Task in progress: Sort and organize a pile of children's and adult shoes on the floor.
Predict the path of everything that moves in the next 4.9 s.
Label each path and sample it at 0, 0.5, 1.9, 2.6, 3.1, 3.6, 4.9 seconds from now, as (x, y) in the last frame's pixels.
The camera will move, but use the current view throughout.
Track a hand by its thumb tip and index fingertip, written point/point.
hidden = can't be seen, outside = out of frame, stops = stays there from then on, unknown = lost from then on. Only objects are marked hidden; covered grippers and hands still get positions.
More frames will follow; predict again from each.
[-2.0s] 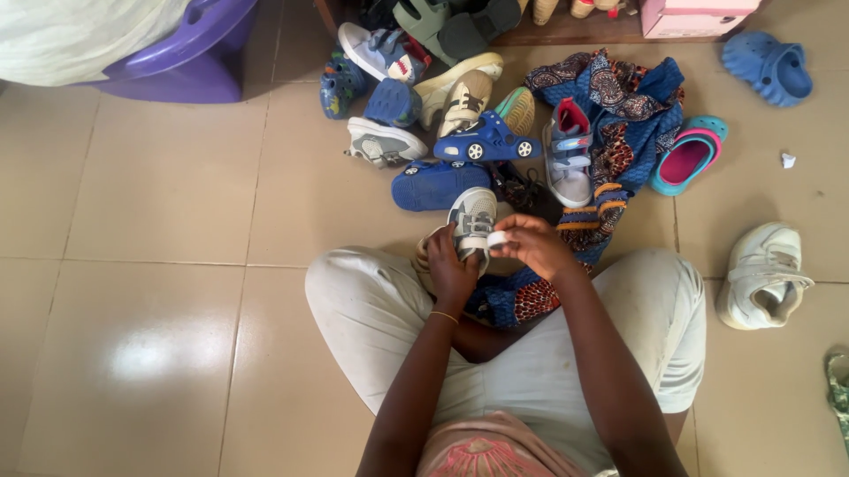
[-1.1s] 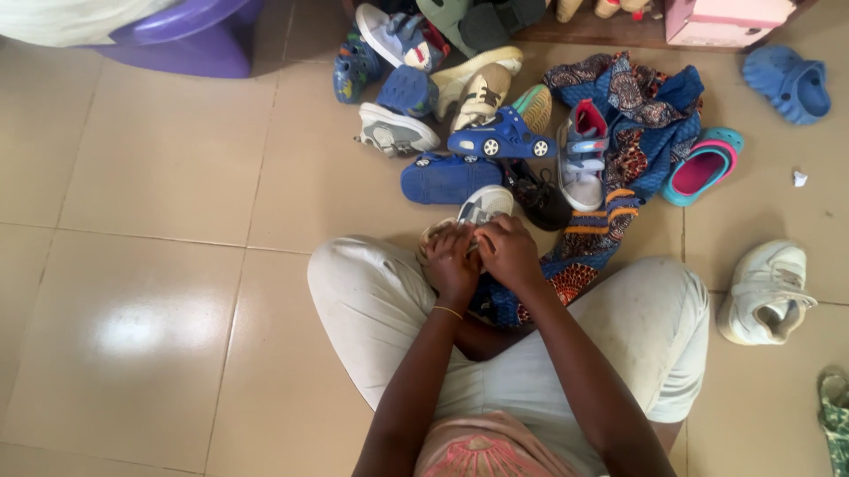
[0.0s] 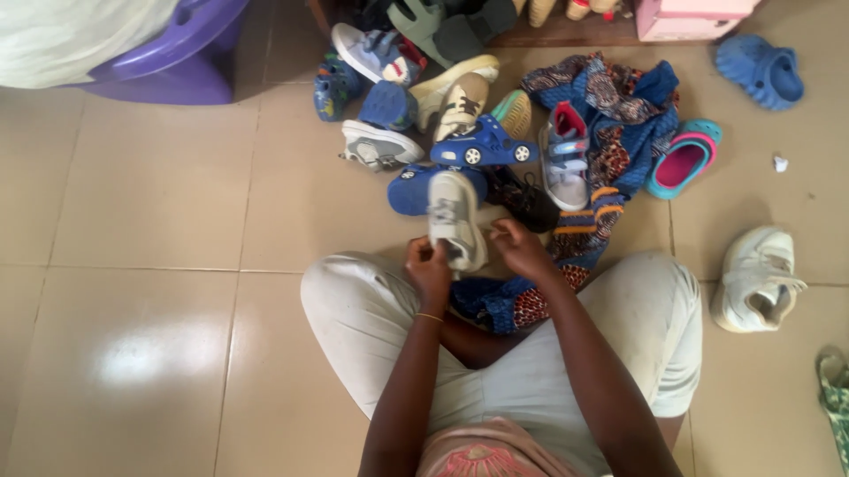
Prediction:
grey and white velcro sneaker: (455, 220) (470, 223) (488, 230) (488, 233) (482, 235) (483, 235) (460, 235)
left hand: (437, 237)/(435, 241) (464, 248)/(450, 243) (495, 281)/(489, 264) (460, 241)/(469, 252) (459, 240)/(468, 255) (462, 241)/(472, 250) (467, 246)/(441, 231)
right hand: (490, 235)/(495, 222) (475, 258)/(494, 218) (502, 234)/(493, 223) (507, 247)/(500, 222) (502, 243)/(494, 225) (502, 240)/(495, 224) (492, 235)/(492, 226)

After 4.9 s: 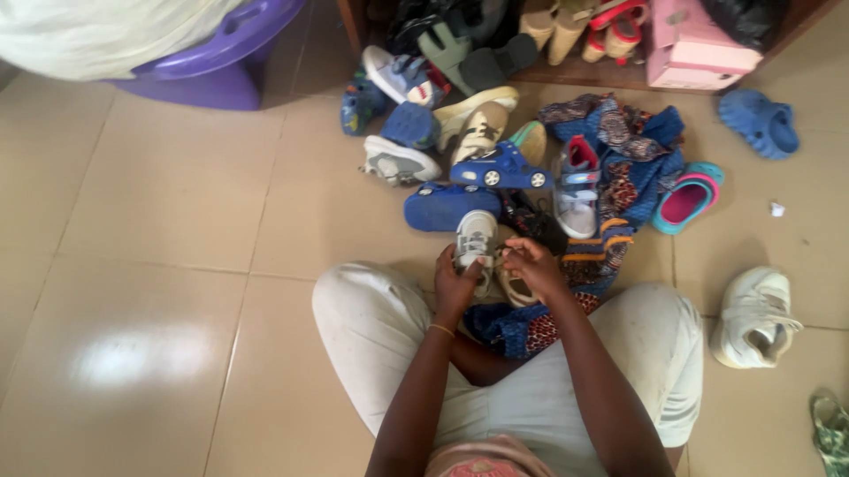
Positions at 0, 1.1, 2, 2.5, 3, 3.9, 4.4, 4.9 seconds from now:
left hand: (482, 258)/(456, 243) (461, 265)/(453, 256) (468, 263)/(456, 266) stops

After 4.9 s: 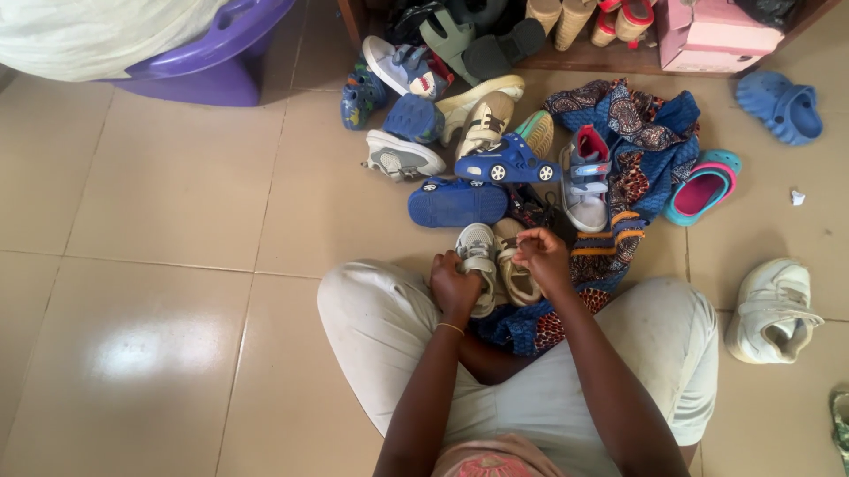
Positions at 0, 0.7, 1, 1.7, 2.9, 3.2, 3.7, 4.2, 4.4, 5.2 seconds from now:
grey and white velcro sneaker: (478, 262) (478, 260) (478, 261) (480, 257) (471, 256) (470, 254) (474, 252) (483, 250) (487, 244) (476, 264)
beige velcro sneaker: (515, 262) (515, 262) (515, 262) (515, 262) (507, 255) (506, 255) (507, 253) (515, 252) (528, 237) (512, 253)
left hand: (469, 268)/(461, 264) (472, 265)/(460, 262) (471, 269)/(460, 264) (471, 264)/(460, 257) (471, 268)/(460, 256) (470, 267)/(459, 257) (478, 259)/(469, 253) (485, 258)/(474, 246) (480, 246)/(475, 238) (484, 287)/(474, 288)
right hand: (521, 240)/(517, 237) (508, 248)/(502, 241) (515, 243)/(512, 244) (529, 229)/(521, 229) (499, 243)/(499, 241) (500, 246)/(501, 244) (508, 245)/(508, 244) (516, 236)/(518, 241) (523, 227)/(526, 224) (514, 241)/(512, 241)

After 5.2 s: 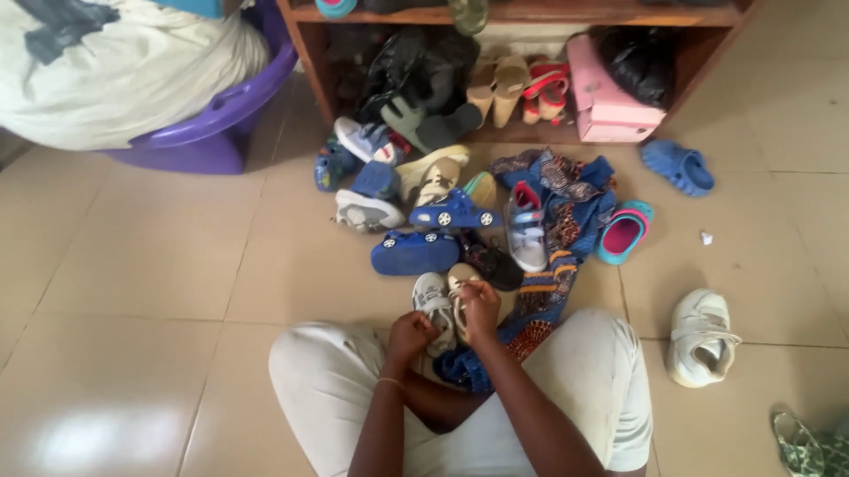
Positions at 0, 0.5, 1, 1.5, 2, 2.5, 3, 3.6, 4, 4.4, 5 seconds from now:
beige velcro sneaker: (464, 297) (473, 300) (474, 297) (474, 299) (473, 300) (471, 299) (473, 299) (473, 300) (468, 302) (465, 296) (489, 272)
left hand: (440, 330)/(430, 332) (447, 329)/(428, 305) (447, 323)/(441, 303) (453, 313)/(447, 296) (453, 306)/(444, 296) (446, 321)/(440, 300) (445, 318)/(426, 292) (451, 323)/(420, 298) (444, 325)/(419, 298) (439, 322)/(425, 298) (430, 316)/(421, 293)
right hand: (464, 285)/(463, 286) (461, 296)/(459, 297) (456, 297)/(455, 297) (463, 290)/(465, 294) (480, 286)/(477, 295) (445, 298)/(446, 295) (426, 318)/(433, 305) (460, 315)/(480, 287) (464, 330)/(472, 286) (471, 310)/(472, 288) (508, 277)/(507, 263)

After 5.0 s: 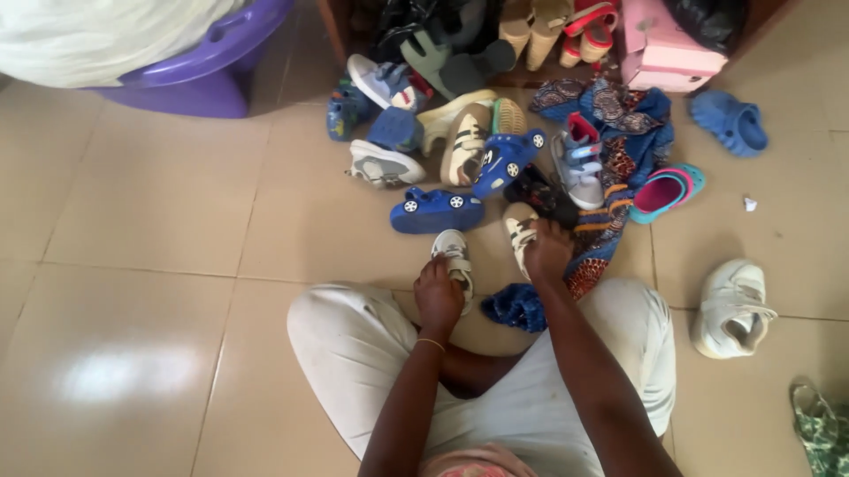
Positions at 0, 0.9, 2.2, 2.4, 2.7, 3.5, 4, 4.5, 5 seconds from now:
grey and white velcro sneaker: (385, 166) (394, 164) (530, 288) (516, 295) (483, 274) (486, 271) (484, 264) (484, 268) (482, 258)
blue and orange patterned cloth: (620, 179) (624, 189) (620, 217) (623, 208) (624, 212) (615, 208) stops
left hand: (454, 279)/(446, 255) (403, 179)/(373, 175) (484, 310)/(482, 298) (502, 342)/(502, 289) (478, 308)/(480, 278) (483, 294)/(487, 291) (482, 286)/(480, 273) (479, 295)/(463, 262) (464, 283)/(457, 254)
right hand: (538, 239)/(538, 224) (506, 321)/(493, 286) (539, 308)/(535, 284) (530, 309)/(523, 293) (557, 272)/(552, 254) (518, 286)/(521, 257) (509, 283)/(519, 278) (499, 290)/(501, 303) (504, 281)/(511, 293)

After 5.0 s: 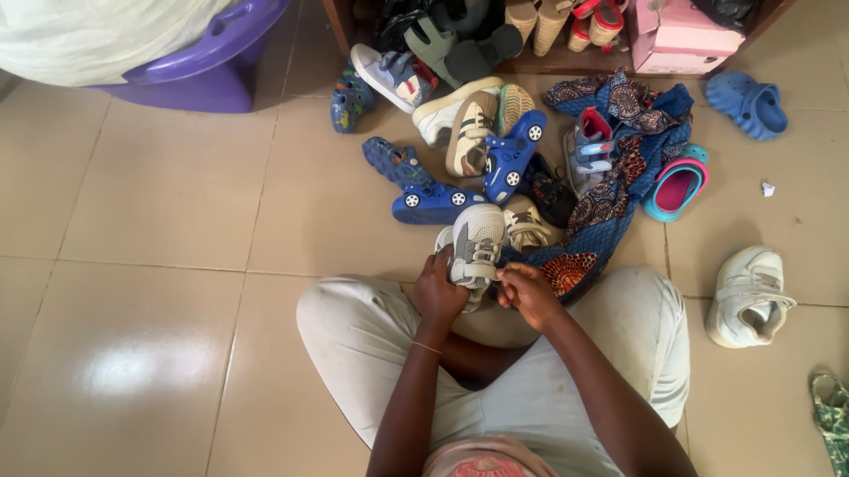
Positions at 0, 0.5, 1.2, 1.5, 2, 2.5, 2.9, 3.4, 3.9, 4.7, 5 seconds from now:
grey and white velcro sneaker: (476, 249) (475, 253) (500, 304) (501, 298) (498, 298) (492, 296) (491, 295) (491, 296) (487, 273) (481, 264) (471, 260)
left hand: (460, 274)/(451, 246) (464, 285)/(446, 250) (490, 297)/(476, 296) (481, 279)/(477, 288) (493, 294)/(494, 291) (459, 277)/(471, 285) (457, 276)/(473, 287) (452, 278)/(468, 284) (486, 295)/(473, 260) (465, 279)/(455, 265) (455, 271)/(450, 261)
right hand: (500, 271)/(508, 283) (515, 269)/(505, 268) (492, 278)/(500, 279) (492, 285)/(498, 274) (493, 278)/(498, 272) (494, 304)/(491, 273) (500, 303)/(492, 278) (497, 293)/(497, 279) (512, 271)/(509, 262) (497, 269)/(500, 264) (529, 249)/(516, 245)

